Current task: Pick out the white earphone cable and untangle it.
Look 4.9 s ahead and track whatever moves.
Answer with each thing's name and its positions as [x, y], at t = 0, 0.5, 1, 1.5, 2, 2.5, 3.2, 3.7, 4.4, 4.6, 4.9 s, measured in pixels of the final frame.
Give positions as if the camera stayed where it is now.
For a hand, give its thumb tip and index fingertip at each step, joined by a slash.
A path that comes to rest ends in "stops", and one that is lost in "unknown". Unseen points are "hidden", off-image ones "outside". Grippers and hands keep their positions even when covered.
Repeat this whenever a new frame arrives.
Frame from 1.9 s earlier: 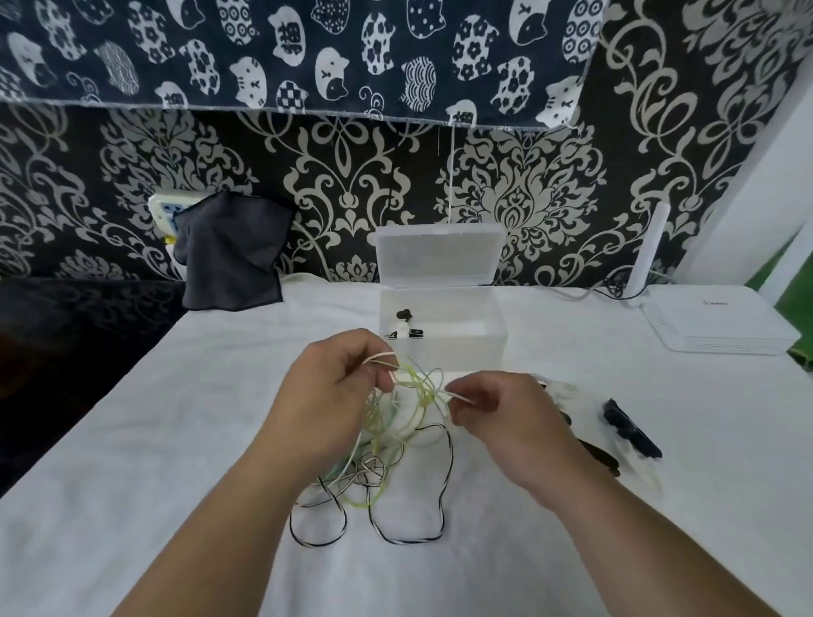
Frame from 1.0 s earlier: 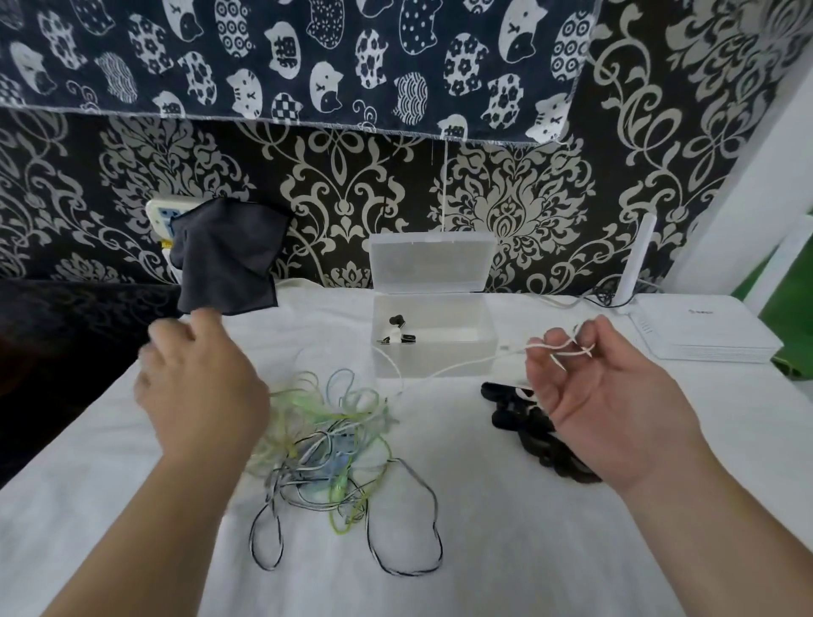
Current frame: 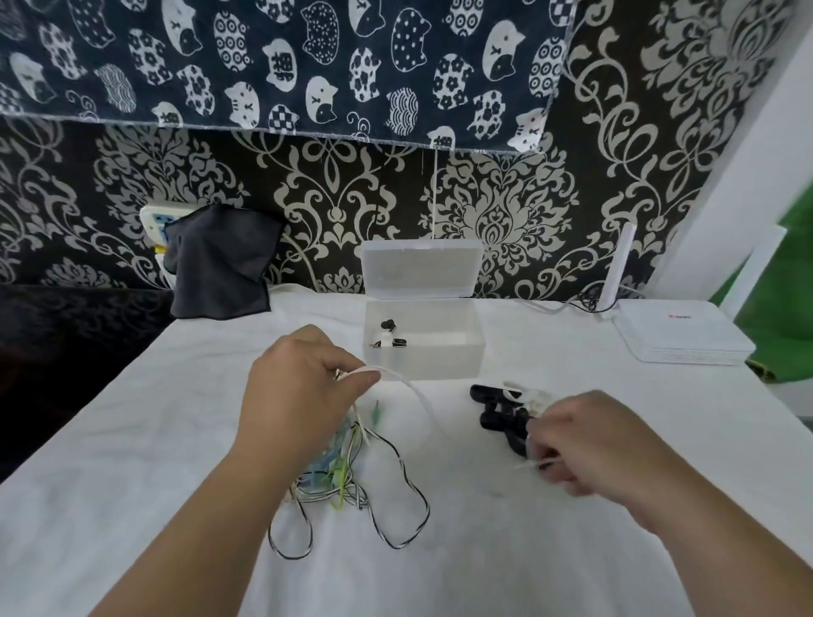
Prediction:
white earphone cable: [417, 394] [423, 386] [435, 381] [463, 372] [548, 415] [567, 416] [547, 415] [527, 401] [422, 352] [461, 328] [520, 308]
tangled bunch of colored earphone cables: [337, 468] [355, 474] [351, 470] [363, 450] [400, 462] [398, 452] [414, 465] [385, 439] [376, 433] [367, 415] [377, 431]
left hand: [377, 369]/[373, 376] [407, 380]/[397, 387] [389, 406]/[346, 402] [260, 363]/[250, 383] [226, 339]/[224, 353] [183, 381]/[177, 372] [417, 411]/[423, 400] [352, 407]/[385, 365] [343, 355]/[349, 342] [283, 348]/[279, 328] [211, 366]/[219, 339]
right hand: [540, 437]/[556, 463] [423, 400]/[428, 409] [475, 358]/[458, 378] [563, 361]/[571, 359] [669, 303]/[567, 321] [692, 317]/[619, 322] [654, 237]/[557, 274] [578, 417]/[593, 439] [464, 330]/[446, 359] [532, 305]/[538, 331] [633, 284]/[641, 311]

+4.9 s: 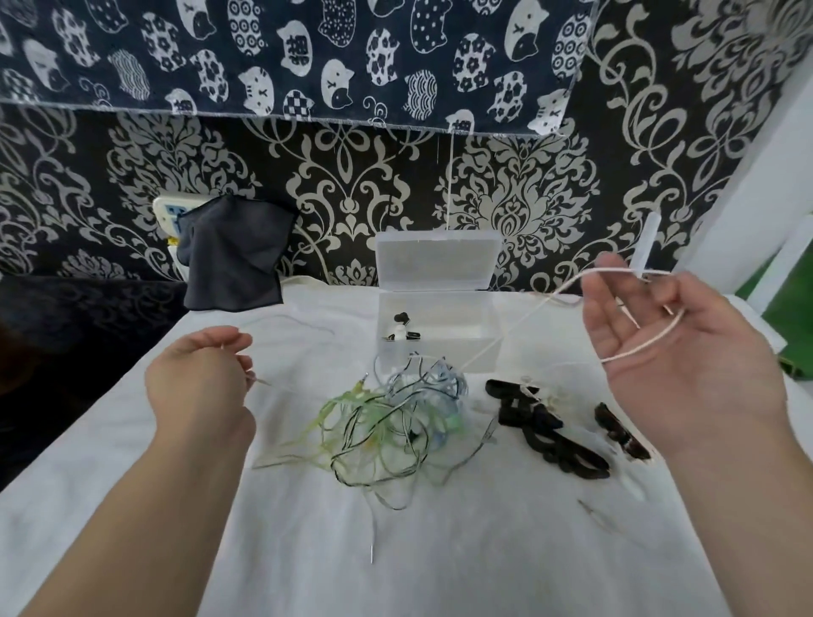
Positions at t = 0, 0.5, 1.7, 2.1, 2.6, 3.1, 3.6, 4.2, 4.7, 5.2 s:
white earphone cable: [546, 300] [505, 268] [538, 442] [440, 386] [523, 325] [517, 306] [592, 274] [589, 266] [536, 286] [588, 287]
tangled bunch of colored earphone cables: [396, 426] [456, 446] [381, 431] [389, 436] [388, 436] [400, 447] [387, 433] [383, 435] [408, 461] [396, 449]
left hand: [227, 358]/[235, 331] [498, 412]/[485, 353] [348, 338]/[361, 332] [375, 343]/[382, 339] [343, 354]/[319, 346] [365, 346]/[339, 301] [413, 370]/[402, 361] [280, 355]/[293, 344] [443, 377]/[457, 357] [359, 336]/[368, 340]
right hand: [670, 275]/[678, 304] [584, 282]/[574, 305] [523, 377]/[521, 349] [429, 385]/[416, 378] [544, 321]/[550, 328] [523, 307]/[518, 320] [628, 264]/[620, 272] [644, 282]/[657, 297] [560, 300]/[573, 321] [633, 310]/[659, 316]

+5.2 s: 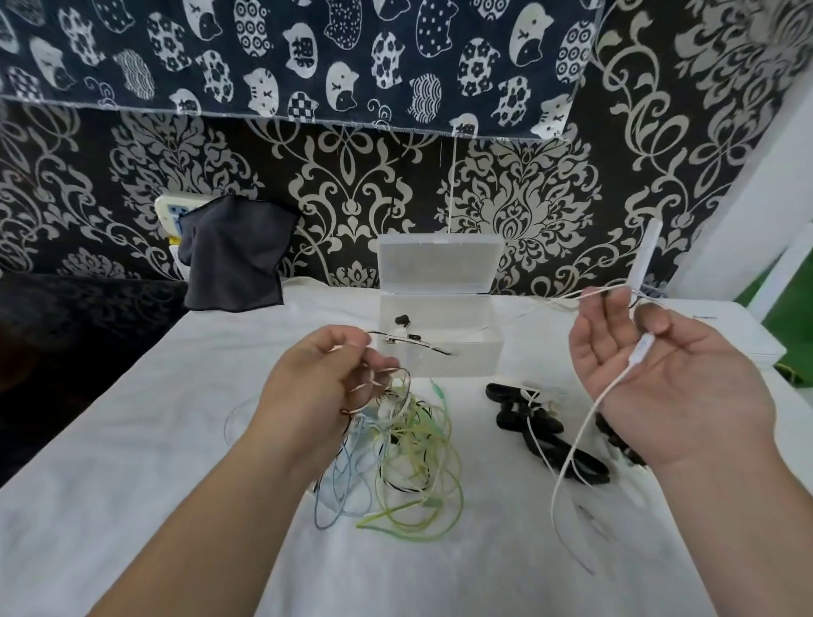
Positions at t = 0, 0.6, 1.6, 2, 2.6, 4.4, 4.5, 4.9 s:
white earphone cable: [591, 293] [616, 366] [658, 372] [670, 365] [687, 363] hidden [731, 363] [668, 402]
tangled bunch of colored earphone cables: [396, 452] [369, 452] [398, 461] [392, 450] [394, 457] [395, 468] [397, 465] [393, 458]
left hand: [360, 338]/[370, 343] [282, 341]/[289, 342] [411, 403]/[412, 404] [391, 383]/[398, 360] [397, 398]/[414, 389] [436, 430]/[420, 408] [427, 413]/[405, 413] [393, 383]/[373, 389]
right hand: [635, 316]/[661, 322] [634, 302]/[643, 314] [712, 269]/[720, 291] [719, 285]/[733, 301] [740, 292]/[752, 306] unknown

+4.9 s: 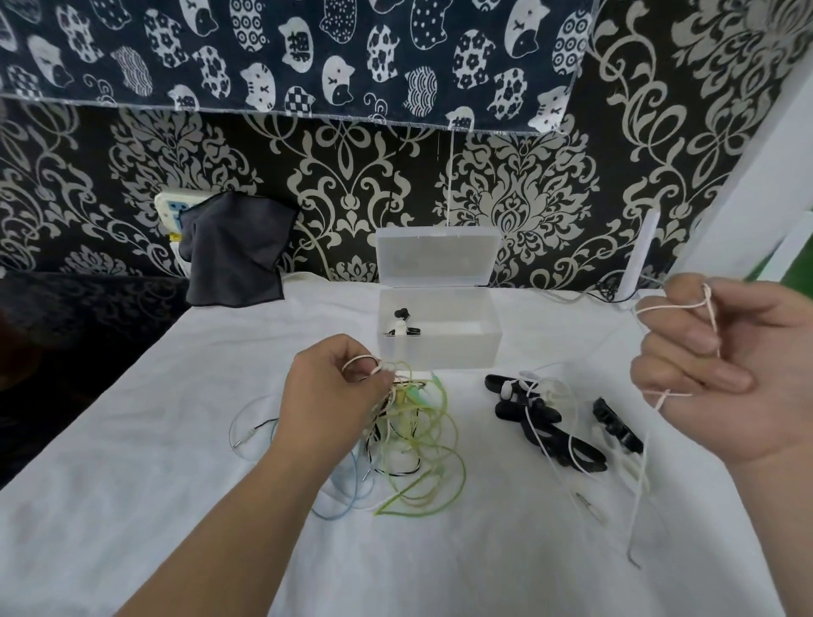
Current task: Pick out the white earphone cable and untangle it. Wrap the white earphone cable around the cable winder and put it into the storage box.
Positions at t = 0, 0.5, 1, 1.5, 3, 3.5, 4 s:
white earphone cable: [661, 388] [645, 356] [518, 399] [582, 337] [621, 425] [566, 401] [543, 406]
tangled bunch of colored earphone cables: [391, 445] [352, 412] [375, 430] stops
black fish-shaped cable winder: [617, 426] [617, 426] [617, 426] [617, 426] [614, 411] [528, 392] [487, 385]
left hand: [392, 375]/[372, 380] [266, 365]/[290, 335] [442, 440]/[472, 323] [444, 341]/[459, 359] [498, 451]/[492, 456] [527, 400]/[528, 342] [463, 366]/[477, 368]
right hand: [667, 287]/[656, 290] [619, 308]/[615, 325] [521, 376]/[506, 395] [717, 338]/[729, 339] [625, 430]/[657, 448] [544, 404]/[544, 396] [535, 403]/[543, 429]

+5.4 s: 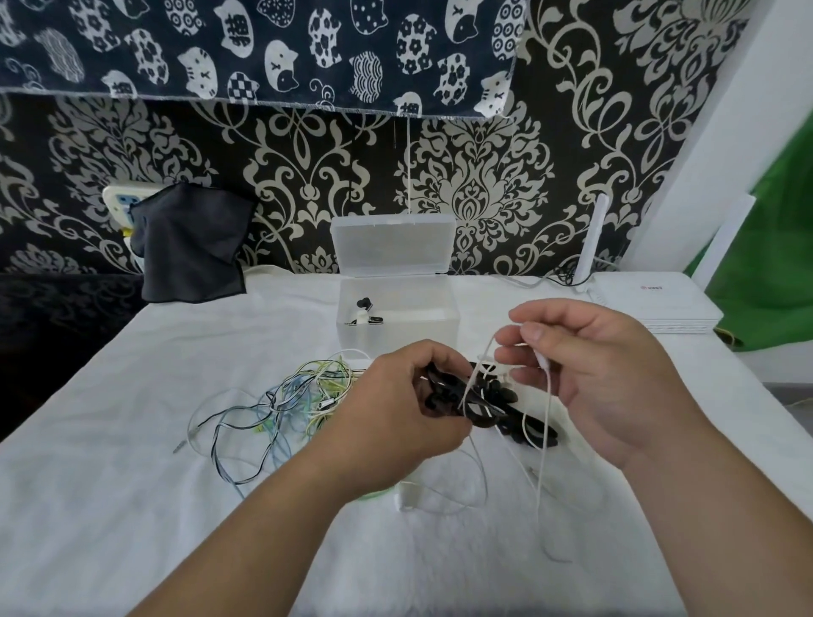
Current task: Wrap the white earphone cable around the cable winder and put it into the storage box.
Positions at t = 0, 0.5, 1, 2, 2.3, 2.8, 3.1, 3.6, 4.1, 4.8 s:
white earphone cable: [480, 369] [538, 326] [568, 351] [458, 386] [468, 373] [481, 381] [464, 375] [421, 365] [479, 379] [414, 368]
black fish-shaped cable winder: [455, 394] [431, 403] [419, 402] [442, 391] [451, 378] [464, 397] [454, 370] [404, 344] [456, 395] [401, 346]
left hand: [467, 426]/[476, 380] [425, 422]/[483, 384] [403, 421]/[462, 385] [426, 415]/[475, 358] [439, 402]/[453, 358] [454, 413]/[467, 383] [445, 388]/[447, 358] [400, 358]/[399, 329] [442, 411]/[453, 386] [399, 360]/[393, 331]
right hand: [523, 331]/[512, 318] [645, 284]/[650, 265] [722, 323]/[730, 306] [473, 360]/[465, 381] [483, 348]/[487, 373] [495, 329]/[501, 361] [463, 364]/[470, 408] [436, 399]/[439, 438] [512, 317]/[504, 352] [430, 397]/[424, 434]

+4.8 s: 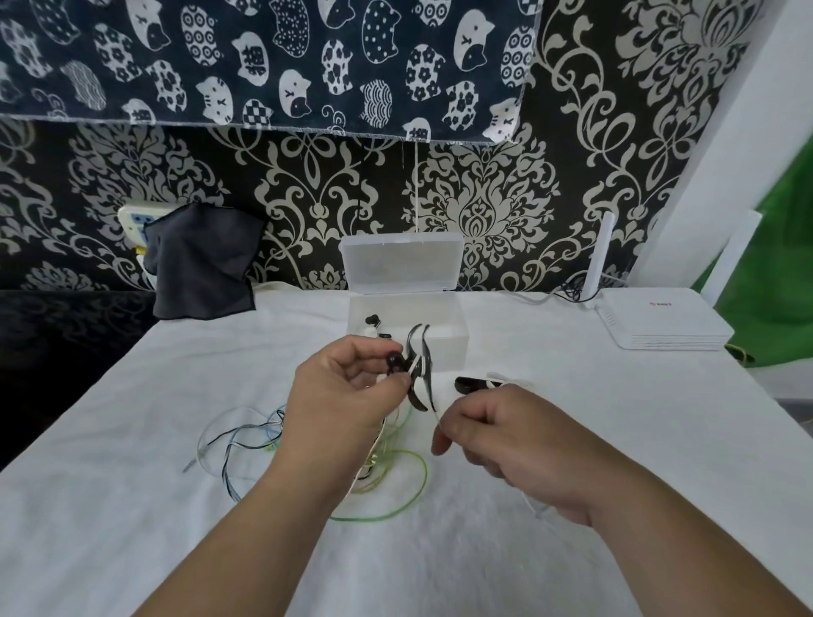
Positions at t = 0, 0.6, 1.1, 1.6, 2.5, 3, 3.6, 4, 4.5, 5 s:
white earphone cable: [426, 388] [475, 398] [439, 393] [469, 399] [435, 393] [465, 397] [490, 415] [460, 397] [435, 396] [452, 406]
black fish-shaped cable winder: [412, 365] [459, 410] [421, 367] [447, 406] [421, 374] [442, 399] [472, 426] [450, 384] [424, 379] [443, 397]
left hand: [411, 380]/[404, 351] [446, 422]/[452, 401] [416, 385]/[409, 358] [436, 421]/[445, 402] [415, 385]/[412, 361] [434, 411]/[445, 395] [458, 439]/[470, 416] [446, 401]/[444, 371] [419, 393]/[418, 370] [431, 414]/[445, 394]
right hand: [442, 418]/[437, 456] [508, 344]/[498, 375] [444, 429]/[439, 473] [486, 374]/[492, 411] [451, 439]/[438, 481] [468, 397]/[479, 416] [508, 340]/[509, 375] [471, 403]/[484, 446] [448, 435]/[453, 481] [463, 399]/[480, 437]

